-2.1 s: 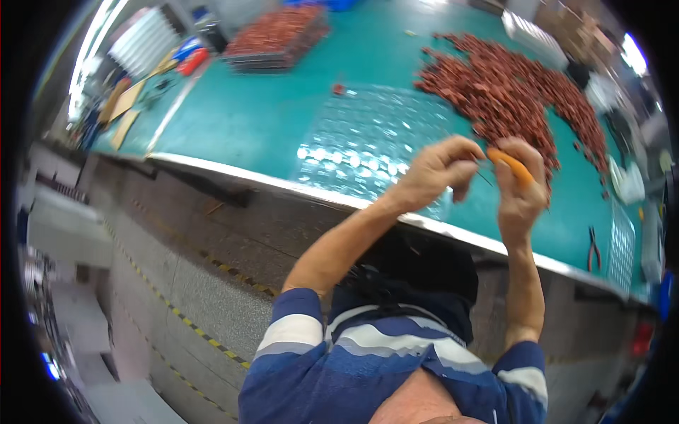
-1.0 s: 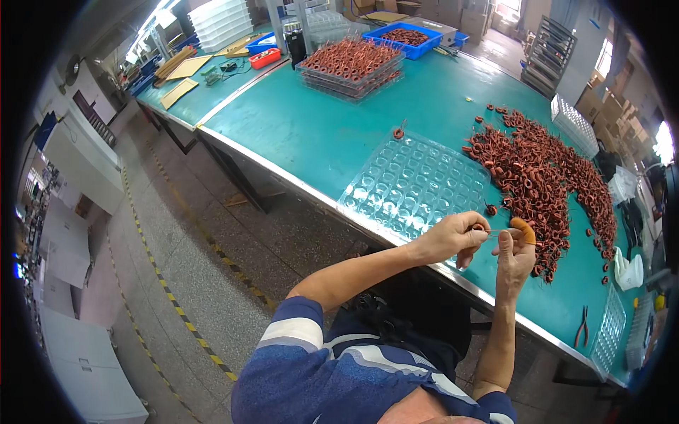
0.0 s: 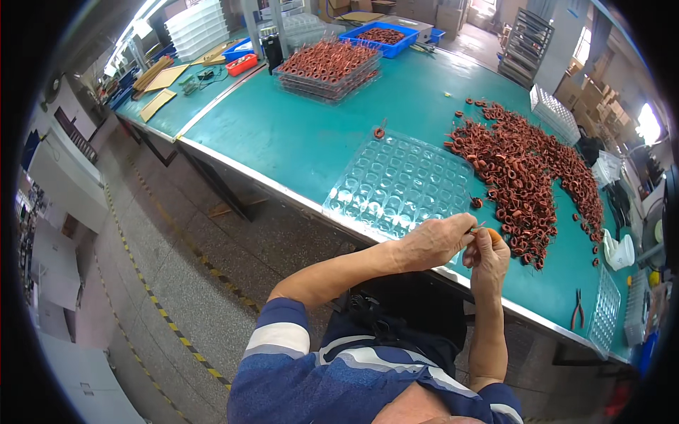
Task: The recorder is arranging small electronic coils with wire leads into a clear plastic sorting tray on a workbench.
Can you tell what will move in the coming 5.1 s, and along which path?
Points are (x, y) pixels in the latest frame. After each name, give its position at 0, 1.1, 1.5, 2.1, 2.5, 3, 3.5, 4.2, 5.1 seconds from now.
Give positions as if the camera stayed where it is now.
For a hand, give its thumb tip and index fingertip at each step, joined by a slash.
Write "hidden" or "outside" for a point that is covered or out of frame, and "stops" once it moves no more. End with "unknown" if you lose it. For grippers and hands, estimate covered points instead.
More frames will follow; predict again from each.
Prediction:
red wire-wound ring coil: (471, 230) (419, 200) hidden hidden hidden (281, 85) (268, 94) (241, 169) (402, 234)
left hand: (471, 238)/(469, 226) (426, 205)/(426, 196) (286, 107)/(284, 109) (275, 79)/(272, 83) (275, 80)/(275, 81) (288, 82)/(287, 84) (278, 88)/(279, 90) (244, 162)/(247, 160) (412, 237)/(408, 235)
right hand: (485, 230)/(472, 235) (480, 228)/(467, 230) (445, 132)/(443, 138) (392, 81)/(401, 72) (384, 75)/(382, 72) (401, 76)/(396, 75) (419, 78)/(422, 74) (481, 158)/(473, 144) (422, 225)/(422, 209)

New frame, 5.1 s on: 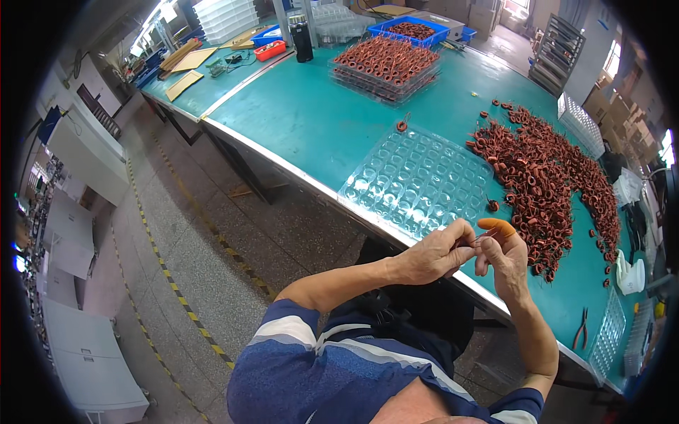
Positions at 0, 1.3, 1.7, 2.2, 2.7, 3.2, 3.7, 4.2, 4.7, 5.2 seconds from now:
red wire-wound ring coil: (464, 244) (448, 239) (448, 253) (448, 250) (451, 225) (431, 114) (423, 120) stops
red wire-wound ring coil: (493, 206) (493, 206) (493, 206) (493, 206) (493, 206) (493, 206) (493, 206) (495, 212) (476, 235) (474, 228)
left hand: (473, 249)/(468, 245) (459, 246)/(463, 235) (455, 257)/(457, 253) (456, 252)/(460, 246) (455, 224)/(457, 220) (450, 233)/(449, 211) (443, 247)/(446, 210) (475, 226)/(472, 197) (475, 213)/(481, 226) (481, 236)/(485, 222)
right hand: (483, 239)/(482, 221) (496, 233)/(493, 229) (470, 245)/(468, 241) (486, 232)/(470, 235) (466, 211)/(468, 198) (435, 100)/(438, 99) (481, 147)/(484, 133) (496, 203)/(491, 201) (484, 227)/(488, 209) (489, 222)/(480, 217)

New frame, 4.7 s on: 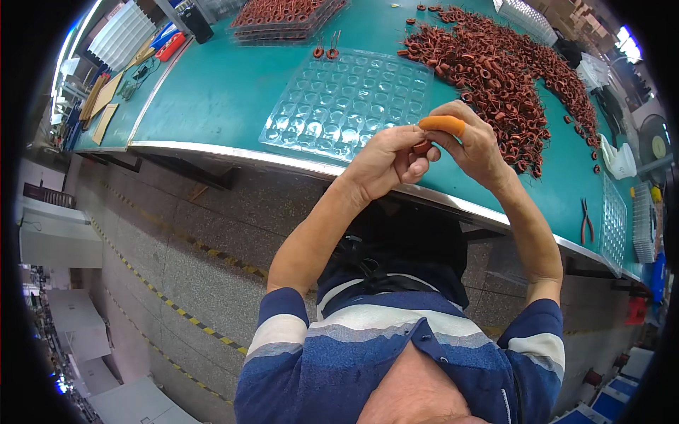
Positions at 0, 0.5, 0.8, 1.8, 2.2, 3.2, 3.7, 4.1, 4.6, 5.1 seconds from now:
red wire-wound ring coil: (422, 147) (418, 140) (411, 135) (403, 131) (391, 133) (398, 140) (395, 165) (394, 152) (383, 161) (387, 157)
left hand: (414, 124)/(426, 137) (430, 147)/(429, 130) (422, 141)/(420, 125) (413, 134)/(416, 121) (400, 133)/(407, 133) (407, 148)/(401, 128) (389, 176)/(393, 169) (396, 158)/(400, 148) (395, 156)/(395, 158) (394, 152)/(397, 151)
right hand: (429, 136)/(426, 113) (433, 129)/(423, 127) (429, 139)/(435, 134) (430, 128)/(417, 130) (432, 125)/(427, 122) (423, 134)/(412, 145) (411, 156)/(409, 163) (421, 149)/(416, 157) (433, 132)/(410, 138) (427, 146)/(421, 141)

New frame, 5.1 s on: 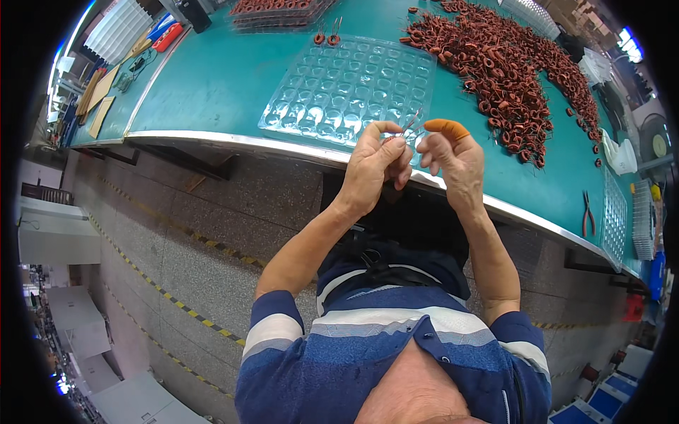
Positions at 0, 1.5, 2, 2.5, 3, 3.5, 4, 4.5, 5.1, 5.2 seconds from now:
red wire-wound ring coil: (390, 141) (380, 76) (344, 43) stops
red wire-wound ring coil: hidden hidden hidden hidden hidden (387, 27) (392, 34) (399, 44) (413, 105) (406, 106)
left hand: (398, 136)/(401, 136) (379, 112)/(364, 94) (387, 131)/(378, 114) (371, 123)/(363, 109) (369, 126)/(363, 114) (367, 123)/(361, 111) (372, 129)/(365, 115) (374, 92)/(361, 74) (415, 106)/(421, 102) (412, 112)/(411, 98)
right hand: (433, 130)/(426, 126) (396, 61)/(396, 58) (361, 20)/(362, 12) (459, 63)/(454, 60) (421, 35)/(418, 25) (454, 22)/(452, 17) (395, 27)/(388, 23) (401, 55)/(393, 35) (417, 89)/(411, 94) (414, 92)/(410, 96)

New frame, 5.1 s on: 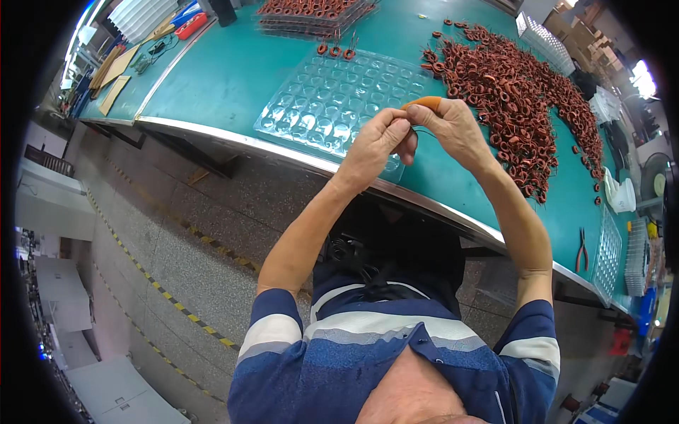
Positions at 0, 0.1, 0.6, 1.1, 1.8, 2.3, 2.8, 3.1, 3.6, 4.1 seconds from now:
red wire-wound ring coil: (406, 123) (399, 123) (390, 116) (420, 120) (418, 134) (405, 129) (402, 125) (409, 131) (409, 150) (407, 154)
left hand: (407, 124)/(415, 121) (404, 130)/(404, 115) (405, 123)/(405, 113) (420, 126)/(426, 105) (438, 139)/(435, 134) (419, 128)/(420, 129) (416, 135)/(417, 118) (421, 142)/(422, 126) (416, 143)/(417, 144) (415, 155)/(421, 156)
right hand: (410, 106)/(405, 111) (408, 110)/(404, 114) (408, 108)/(399, 115) (435, 133)/(443, 133) (450, 134)/(444, 132) (438, 122)/(424, 127) (442, 134)/(422, 139) (445, 139)/(427, 144) (447, 142)/(435, 150) (439, 153)/(437, 146)

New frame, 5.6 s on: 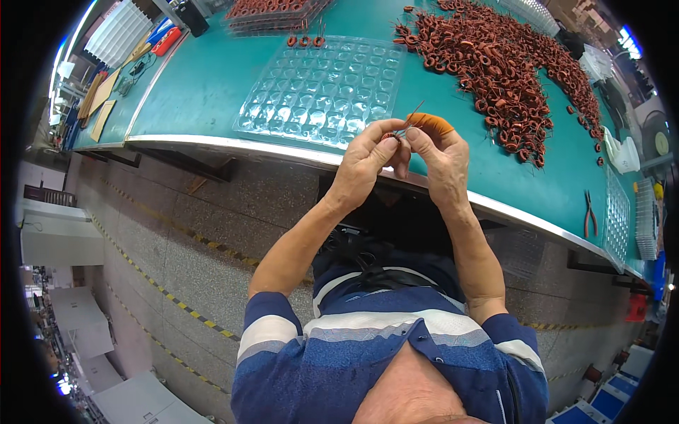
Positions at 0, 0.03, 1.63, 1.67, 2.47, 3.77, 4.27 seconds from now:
red wire-wound ring coil: (390, 139) (390, 140) (393, 147) (394, 147) (382, 153) (317, 31) (317, 40)
left hand: (394, 138)/(403, 124) (394, 139)/(402, 123) (401, 140)/(409, 141) (403, 142)/(410, 143) (403, 155)/(400, 145) (365, 123)/(363, 109) (361, 119)/(359, 109)
right hand: (411, 128)/(407, 123) (411, 129)/(407, 123) (428, 125)/(421, 125) (429, 125)/(421, 125) (408, 150)/(412, 146) (340, 21)/(346, 24) (397, 32)/(400, 19)

